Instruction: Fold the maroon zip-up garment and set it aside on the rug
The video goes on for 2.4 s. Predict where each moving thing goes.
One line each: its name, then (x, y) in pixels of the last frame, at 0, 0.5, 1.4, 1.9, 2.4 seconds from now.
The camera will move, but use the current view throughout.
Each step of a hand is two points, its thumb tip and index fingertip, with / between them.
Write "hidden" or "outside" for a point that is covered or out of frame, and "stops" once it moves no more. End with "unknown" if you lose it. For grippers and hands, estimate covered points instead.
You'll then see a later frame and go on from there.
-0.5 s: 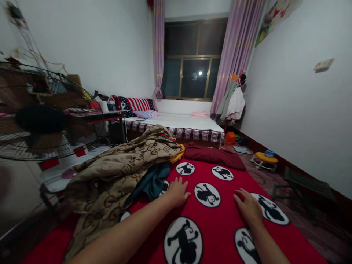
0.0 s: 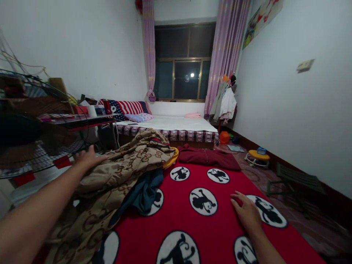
beige garment with brown GG pattern: (115, 172) (117, 171) (139, 179) (146, 171) (151, 165)
left hand: (112, 153)/(97, 145) (102, 155)/(99, 157) (153, 177)/(156, 167) unknown

